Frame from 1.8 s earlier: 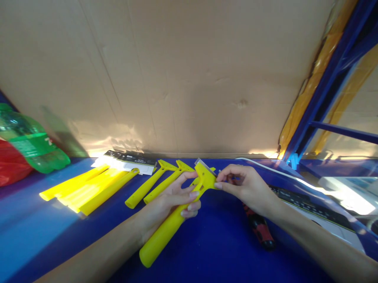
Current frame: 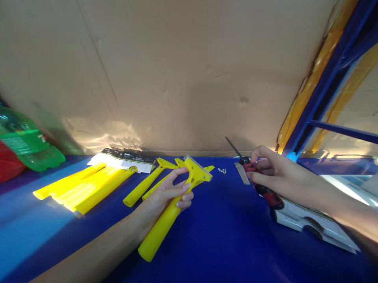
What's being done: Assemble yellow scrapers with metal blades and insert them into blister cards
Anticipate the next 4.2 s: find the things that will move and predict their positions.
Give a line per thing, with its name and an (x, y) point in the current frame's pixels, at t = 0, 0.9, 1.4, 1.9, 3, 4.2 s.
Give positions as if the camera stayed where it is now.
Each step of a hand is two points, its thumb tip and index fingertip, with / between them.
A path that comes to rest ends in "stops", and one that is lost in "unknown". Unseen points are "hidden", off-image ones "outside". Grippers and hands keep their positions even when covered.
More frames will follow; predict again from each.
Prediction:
yellow scraper with metal blade: (174, 207) (173, 207) (173, 207) (174, 208) (176, 215) (174, 213)
red and black screwdriver: (256, 177) (255, 185) (258, 185) (256, 186) (244, 179) (245, 174)
right hand: (246, 173)/(248, 166) (250, 191)/(244, 182) (249, 189)/(243, 184) (249, 190)/(243, 183) (257, 161)/(249, 166) (254, 165)/(252, 166)

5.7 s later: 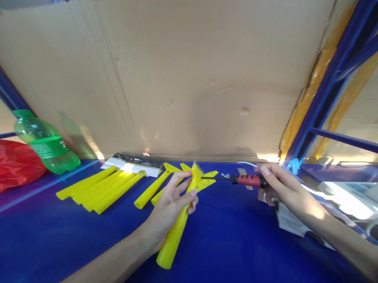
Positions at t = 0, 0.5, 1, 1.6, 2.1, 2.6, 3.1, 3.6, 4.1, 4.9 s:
yellow scraper with metal blade: (182, 214) (181, 213) (180, 211) (181, 212) (181, 211) (181, 211) (181, 212) (180, 209) (184, 215) (192, 220)
red and black screwdriver: (247, 180) (245, 180) (244, 179) (245, 180) (245, 182) (243, 181) (244, 186) (251, 184) (268, 188) (264, 202)
left hand: (205, 188)/(194, 177) (201, 187)/(192, 175) (201, 187)/(191, 175) (201, 187)/(193, 175) (202, 186)/(192, 174) (201, 186)/(191, 173) (202, 188)/(192, 175) (200, 185)/(192, 172) (204, 190)/(197, 176) (214, 197)/(206, 181)
right hand: (260, 167)/(256, 172) (256, 172)/(253, 169) (254, 179)/(253, 167) (258, 171)/(255, 172) (257, 169)/(255, 176) (255, 172)/(254, 173) (248, 184)/(241, 179) (252, 172)/(251, 184) (260, 175)/(255, 156) (254, 192)/(246, 186)

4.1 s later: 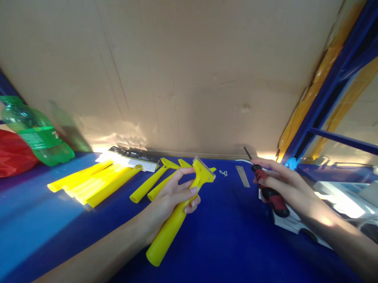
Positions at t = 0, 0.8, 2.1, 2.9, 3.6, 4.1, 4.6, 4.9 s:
yellow scraper with metal blade: (180, 211) (187, 215) (187, 209) (186, 213) (190, 216) (191, 217) (192, 219) (192, 220)
red and black screwdriver: (266, 185) (260, 199) (269, 222) stops
left hand: (200, 186)/(194, 172) (211, 193)/(204, 178) (209, 189)/(201, 176) (209, 192)/(202, 178) (214, 196)/(207, 181) (215, 196)/(207, 181) (217, 198)/(211, 182) (217, 199)/(213, 183)
right hand: (258, 173)/(253, 154) (250, 189)/(243, 183) (228, 176)/(221, 175) (236, 194)/(229, 200) (231, 198)/(230, 195) (232, 196)/(226, 192) (219, 186)/(220, 188) (217, 183)/(217, 185)

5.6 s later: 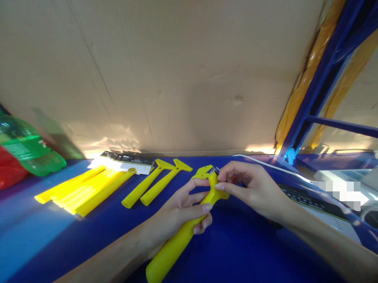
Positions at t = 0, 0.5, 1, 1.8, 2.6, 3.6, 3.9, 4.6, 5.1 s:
yellow scraper with metal blade: (189, 226) (191, 229) (183, 222) (174, 210) (168, 202) (178, 189) (174, 194) (173, 197) (173, 197)
red and black screwdriver: (268, 219) (268, 219) (268, 219) (249, 164) (238, 170) (241, 167) (240, 170) (237, 169) (237, 171)
small silver screw: hidden hidden (207, 178) (191, 169) (183, 165) (186, 167) stops
left hand: (214, 206)/(211, 188) (217, 211)/(215, 191) (207, 198)/(202, 181) (194, 185)/(187, 171) (184, 177)/(181, 170) (184, 178)/(185, 170) stops
right hand: (214, 184)/(219, 183) (215, 191)/(218, 187) (225, 170)/(224, 162) (247, 168)/(239, 159) (240, 178)/(233, 170) (243, 177)/(236, 166) (244, 180)/(235, 169) (240, 179)/(232, 169) (240, 181)/(232, 171)

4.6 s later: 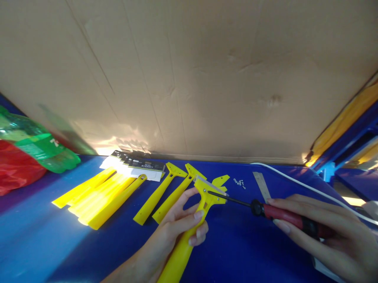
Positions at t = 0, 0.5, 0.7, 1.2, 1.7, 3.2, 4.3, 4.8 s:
yellow scraper with metal blade: (190, 230) (190, 231) (190, 230) (188, 235) (186, 241) (185, 242) (185, 245) (184, 245)
red and black screwdriver: (278, 214) (276, 214) (277, 214) (271, 213) (265, 203) (271, 210) (271, 208) (271, 206)
left hand: (206, 211)/(203, 192) (207, 212)/(202, 192) (207, 212)/(202, 192) (209, 207)/(201, 192) (206, 209)/(198, 193) (211, 212)/(195, 185) (209, 211)/(199, 190) (208, 211)/(199, 190)
right hand: (275, 218)/(266, 205) (273, 217)/(263, 204) (274, 218)/(265, 205) (274, 223)/(272, 195) (280, 207)/(277, 187) (287, 201)/(275, 184) (293, 187)/(276, 194) (294, 195)/(279, 188)

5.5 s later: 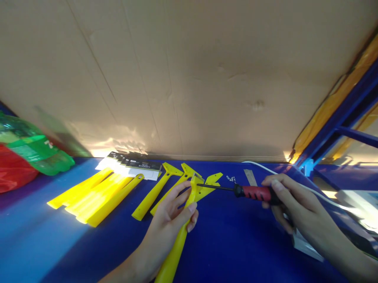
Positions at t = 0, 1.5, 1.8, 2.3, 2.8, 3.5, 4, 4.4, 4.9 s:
yellow scraper with metal blade: (180, 231) (185, 231) (185, 235) (197, 232) (219, 217) (237, 218) (224, 217) (200, 222) (200, 218)
red and black screwdriver: (253, 193) (258, 199) (273, 183) (255, 201) (261, 213) stops
black and white blister card: hidden hidden (341, 238) (341, 238) (341, 238) (336, 236) (356, 194) (278, 180) (246, 228)
small silver screw: hidden (196, 181) (192, 190) (202, 197) (231, 179) (247, 178) (235, 180) (211, 184) (194, 176)
left hand: (202, 199)/(193, 183) (201, 200)/(188, 177) (205, 198)/(197, 185) (213, 207)/(207, 199) (242, 191)/(237, 187) (260, 188)/(253, 183) (245, 193)/(243, 185) (217, 199)/(224, 197) (206, 186)/(211, 191)
right hand: (269, 181)/(260, 184) (260, 186)/(279, 225) (273, 178)/(267, 171) (254, 204)/(246, 185) (294, 199)/(297, 197) (308, 228)/(297, 199) (331, 168)/(321, 161) (269, 159)/(270, 168) (231, 207)/(245, 217)

